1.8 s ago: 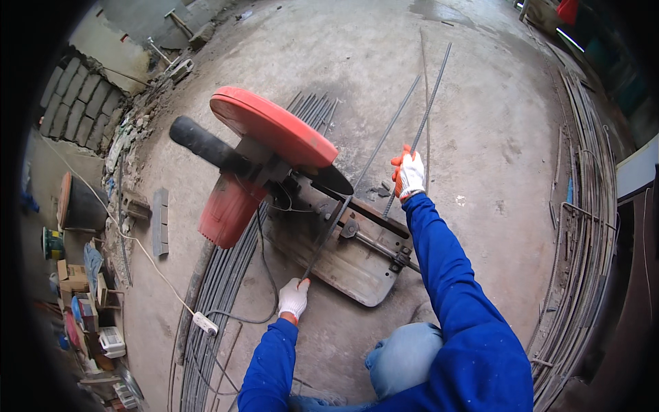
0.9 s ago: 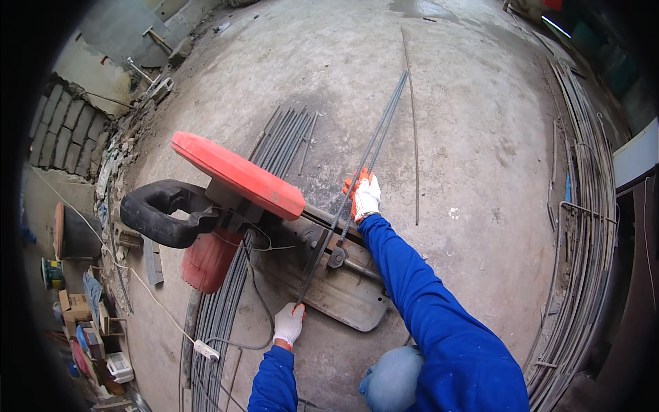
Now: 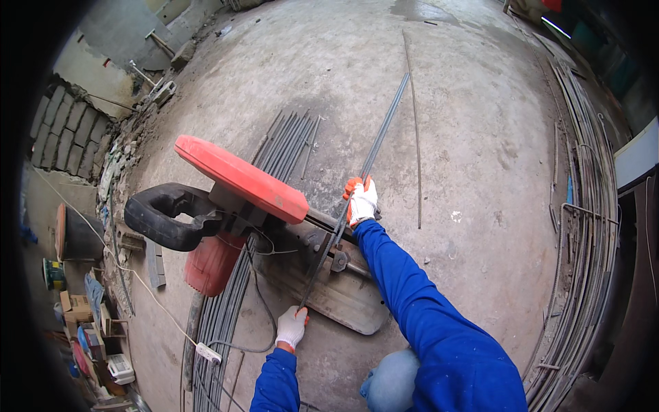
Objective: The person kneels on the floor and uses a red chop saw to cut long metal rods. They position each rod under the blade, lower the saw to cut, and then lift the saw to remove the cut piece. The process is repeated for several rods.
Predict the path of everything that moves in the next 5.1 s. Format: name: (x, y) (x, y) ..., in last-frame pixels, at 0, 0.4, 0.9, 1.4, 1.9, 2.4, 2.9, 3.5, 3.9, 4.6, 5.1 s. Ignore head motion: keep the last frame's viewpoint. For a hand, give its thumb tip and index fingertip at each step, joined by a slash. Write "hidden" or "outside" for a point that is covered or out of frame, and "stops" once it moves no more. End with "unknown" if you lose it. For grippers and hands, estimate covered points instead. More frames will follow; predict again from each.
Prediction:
red chop saw: (248, 214) (248, 214) (248, 214) (248, 214) (248, 214) (248, 214) (252, 216) (281, 239) (291, 239) (284, 232) (278, 236)
short metal rod: (373, 160) (372, 159) (373, 160) (375, 154) (399, 154) (336, 215) (336, 215) hidden hidden hidden hidden
long metal rod: (303, 303) (304, 302) (304, 305) (304, 304) (307, 299) (302, 314) (310, 308) (310, 313) (310, 315) (300, 332) (300, 333)
left hand: (304, 309)/(304, 313) (305, 309)/(304, 314) (306, 309)/(305, 314) (307, 307)/(306, 305) (307, 305)/(309, 303) (314, 296)/(317, 300) (321, 289)/(322, 291) stops
right hand: (357, 179)/(359, 175) (359, 179)/(359, 174) (360, 178)/(362, 172) (362, 170)/(364, 165) (389, 170)/(388, 168) (269, 62)/(255, 46) (206, 197)/(223, 166) (259, 242)/(272, 237) (281, 244)/(289, 232) (271, 228)/(283, 217) (263, 239)/(278, 227)

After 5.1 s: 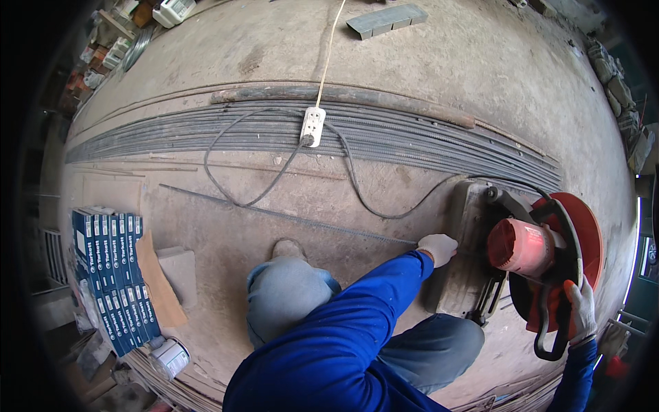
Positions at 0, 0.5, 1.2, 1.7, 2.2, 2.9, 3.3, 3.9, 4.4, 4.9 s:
left hand: (454, 252)/(447, 251) (454, 251)/(449, 249) (437, 193)/(423, 189) (309, 137)/(305, 137) (404, 170)/(393, 166) (344, 126)/(332, 118) (307, 147)/(306, 145) (309, 135)/(306, 134) (310, 128)/(307, 131) (308, 135)/(307, 136)
right hand: (570, 280)/(566, 277) (570, 280)/(565, 273) (583, 259)/(575, 259) stops

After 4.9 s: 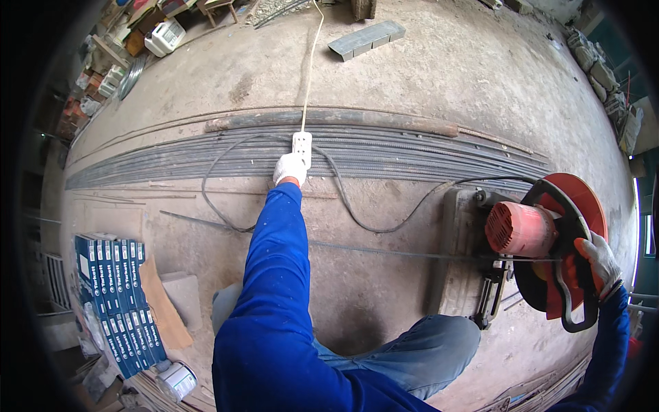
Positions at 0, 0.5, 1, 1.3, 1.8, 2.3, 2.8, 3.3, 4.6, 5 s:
black power plug with cord: (295, 162) (296, 164) (296, 166) (295, 164) (296, 156) (296, 156) (297, 164) (297, 164) (301, 179) (303, 179)
white power strip: (302, 149) (302, 149) (302, 149) (302, 149) (302, 149) (302, 149) (302, 149) (302, 149) (309, 169) (309, 169)
left hand: (300, 159)/(298, 160) (301, 160)/(297, 162) (299, 163)/(299, 163) (300, 161)/(298, 161) (304, 151)/(304, 143) (303, 154)/(303, 146) (304, 135)/(294, 137) (409, 212)/(401, 205) (308, 172)/(306, 172) (313, 177)/(312, 169)
right hand: (580, 238)/(574, 243) (579, 238)/(573, 243) (580, 237)/(573, 242) (580, 238)/(573, 242) (580, 239)/(573, 241) (585, 221)/(579, 231) (581, 226)/(576, 235) (575, 236)/(569, 241) stops

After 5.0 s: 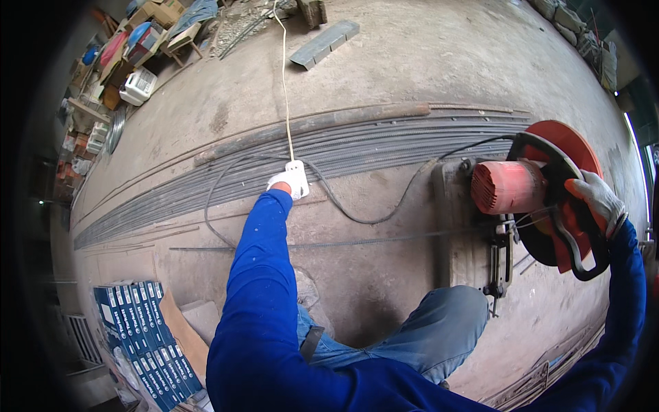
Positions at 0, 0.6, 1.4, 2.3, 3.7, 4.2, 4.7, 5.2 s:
black power plug with cord: (292, 190) (296, 188) (296, 188) (291, 183) (299, 179) stops
left hand: (303, 185)/(300, 178) (383, 208)/(376, 199) (409, 227)/(398, 218) (291, 187)/(288, 185) (307, 165)/(304, 172) (309, 165)/(309, 161) stops
right hand: (569, 181)/(565, 184) (564, 187)/(562, 191) (565, 192)/(561, 195) (565, 197)/(561, 200) (572, 209)/(565, 200) (571, 209)/(572, 203) stops

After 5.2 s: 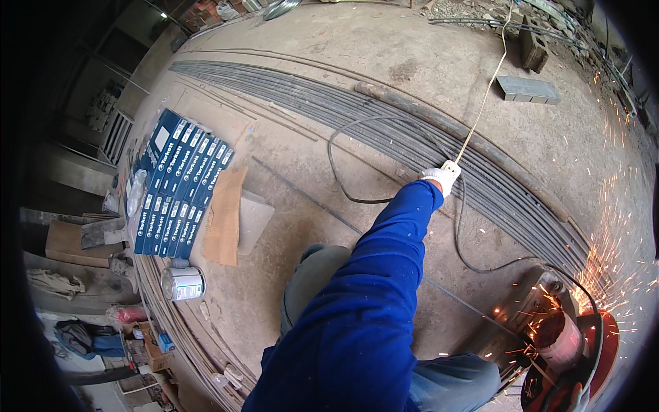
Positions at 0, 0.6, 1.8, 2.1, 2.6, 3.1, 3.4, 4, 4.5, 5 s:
red chop saw: (564, 349) (564, 349) (563, 350) (563, 350) (562, 350) (561, 353) (563, 353) (579, 347) (588, 340) (593, 333)

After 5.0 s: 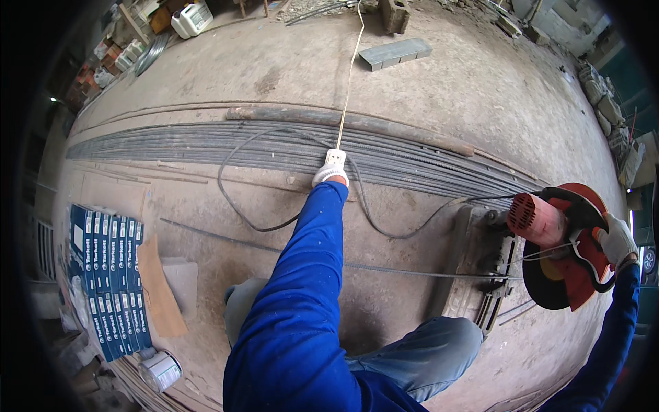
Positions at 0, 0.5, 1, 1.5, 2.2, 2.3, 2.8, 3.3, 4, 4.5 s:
short metal rod: (515, 307) (515, 307) (515, 307) (515, 307) (515, 307) (515, 307) (530, 296) (529, 300) (531, 279) (531, 318)
short metal rod: hidden hidden hidden hidden (560, 294) (560, 294) (560, 294) (560, 294) (553, 290) (548, 325)
black power plug with cord: (332, 171) (331, 177) (330, 173) (328, 178) (357, 258) stops
left hand: (341, 173)/(339, 154) (343, 159)/(327, 173) (336, 179)/(337, 151) (335, 194)/(325, 178) (347, 247)/(345, 241) (349, 246)/(344, 241) (396, 239)/(388, 228) (393, 246)/(387, 230) (379, 248)/(373, 230) (400, 246)/(397, 226)
right hand: (600, 231)/(603, 221) (599, 224)/(601, 217) (600, 223)/(602, 217) (597, 220)/(601, 215) (638, 297)/(643, 286) (602, 323)/(605, 316) (496, 304)/(498, 305) (502, 306)/(501, 308) (513, 271)/(513, 269) (509, 333)/(505, 337)

